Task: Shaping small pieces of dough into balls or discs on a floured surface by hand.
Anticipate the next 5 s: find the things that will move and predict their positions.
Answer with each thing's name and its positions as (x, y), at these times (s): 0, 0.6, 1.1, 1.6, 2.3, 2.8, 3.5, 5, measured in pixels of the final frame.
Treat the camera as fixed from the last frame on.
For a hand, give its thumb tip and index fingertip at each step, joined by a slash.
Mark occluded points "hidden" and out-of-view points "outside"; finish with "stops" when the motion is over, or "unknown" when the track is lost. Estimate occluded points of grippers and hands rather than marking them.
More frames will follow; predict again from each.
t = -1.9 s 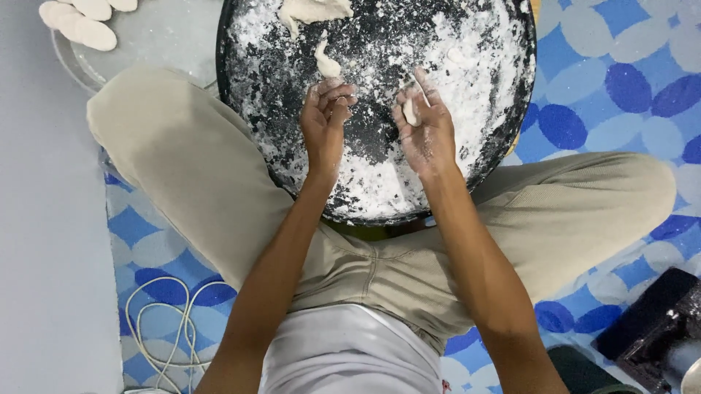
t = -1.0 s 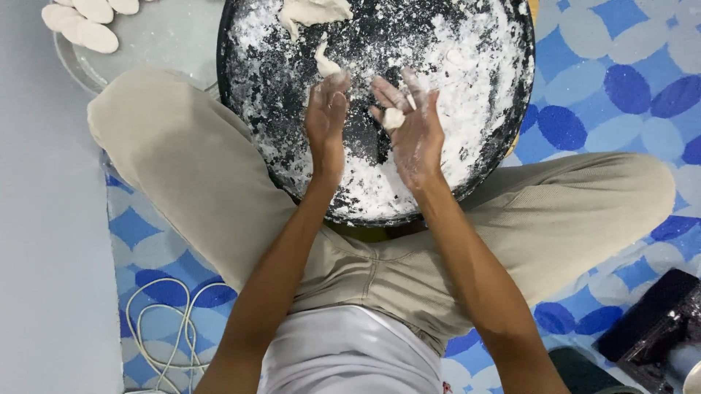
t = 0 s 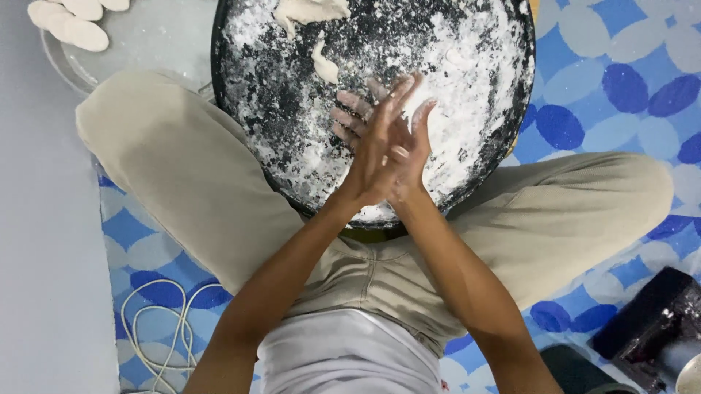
left hand: (399, 141)/(394, 84) (432, 179)/(419, 153) (430, 169)/(421, 169) (417, 167)/(412, 171) (398, 136)/(397, 105) (360, 128)/(396, 92) (404, 166)/(394, 88) (276, 97)/(327, 60)
right hand: (430, 108)/(370, 78) (419, 115)/(379, 97) (413, 122)/(377, 113) (407, 124)/(372, 125) (394, 130)/(370, 135) (419, 102)/(350, 113) (423, 89)/(367, 78) (342, 159)/(350, 126)

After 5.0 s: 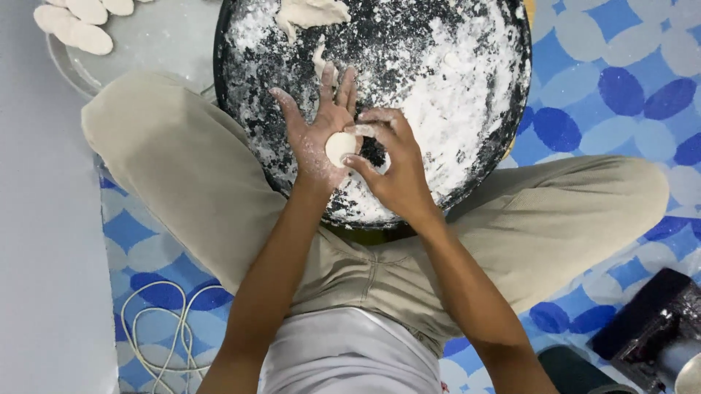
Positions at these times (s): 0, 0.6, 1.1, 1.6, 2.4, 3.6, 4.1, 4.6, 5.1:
small white dough piece: (341, 148) (387, 123) (396, 153) (389, 157) (396, 134) (368, 156) (374, 161) (349, 132) (376, 114)
left hand: (279, 96)/(328, 61) (376, 118)/(385, 118) (397, 147)/(396, 156) (395, 162)/(397, 156) (404, 144)/(404, 142) (377, 153)/(345, 164) (372, 162)/(339, 179) (344, 134)/(312, 153) (386, 136)/(377, 121)
right hand: (344, 157)/(352, 124) (392, 127)/(404, 116) (355, 160)/(397, 68) (356, 160)/(362, 116) (383, 130)/(382, 112) (342, 136)/(342, 114) (346, 137)/(353, 120) (331, 122)/(340, 80) (378, 133)/(361, 55)

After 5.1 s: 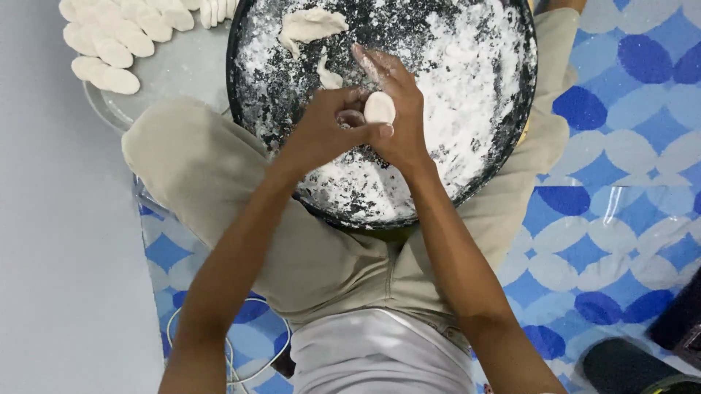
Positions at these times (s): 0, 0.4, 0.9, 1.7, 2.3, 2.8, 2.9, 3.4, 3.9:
small white dough piece: (379, 108) (371, 120) (377, 124) (383, 131) (383, 125) (368, 114) (368, 115) (380, 126) (381, 127)
left hand: (391, 128)/(382, 117) (382, 124)/(363, 137) (376, 111)/(345, 140) (383, 137)/(356, 149) (394, 132)/(361, 149) (379, 114)/(377, 121) (375, 110)/(358, 138) (388, 131)/(386, 130) (379, 123)/(379, 132)
right hand: (381, 125)/(358, 56) (349, 107)/(352, 84) (353, 109)/(359, 63) (353, 122)/(360, 100) (348, 122)/(359, 90) (360, 126)/(364, 90) (360, 128)/(374, 79) (367, 121)/(366, 84) (364, 119)/(364, 92)

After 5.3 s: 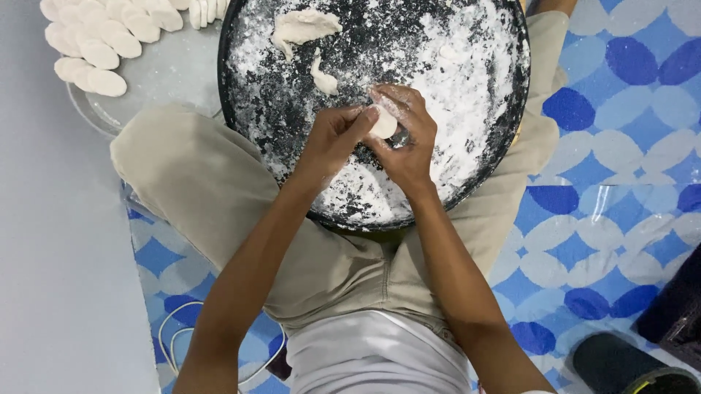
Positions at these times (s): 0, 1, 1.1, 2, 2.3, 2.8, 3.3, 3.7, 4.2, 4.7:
small white dough piece: (381, 121) (374, 121) (373, 122) (376, 124) (376, 122) (377, 122) (365, 108) (381, 106) stops
left hand: (371, 115)/(378, 125) (377, 112)/(384, 118) (376, 118)/(382, 125) (368, 115)/(371, 104) (368, 113)/(372, 101) (386, 136)/(383, 115) (371, 108)/(369, 93) (376, 120)/(371, 99) (372, 112)/(368, 98) (373, 110)/(368, 103)
right hand: (360, 124)/(373, 91) (362, 132)/(373, 99) (362, 134)/(374, 99) (359, 133)/(377, 102) (360, 132)/(380, 107) (367, 120)/(373, 100) (382, 120)/(386, 89) (396, 109)/(397, 96) (394, 115)/(397, 99) (399, 105)/(401, 98)

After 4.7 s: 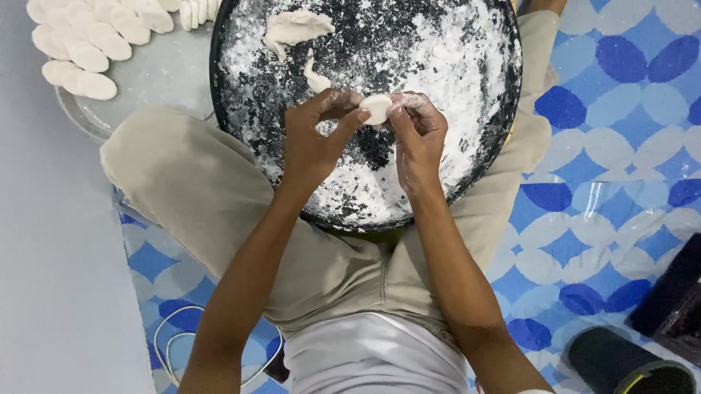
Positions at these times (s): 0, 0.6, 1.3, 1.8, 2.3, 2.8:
small white dough piece: (376, 109) (378, 117) (465, 66) hidden hidden hidden
left hand: (365, 112)/(360, 105) (357, 101)/(357, 105) (355, 112)/(361, 108) (364, 127)/(369, 118) (403, 228)/(419, 206) (389, 215)/(409, 202)
right hand: (392, 107)/(393, 100) (391, 119)/(389, 111) (444, 104)/(471, 65) (422, 121)/(454, 67) (419, 97)/(445, 35) (466, 98)/(468, 51)

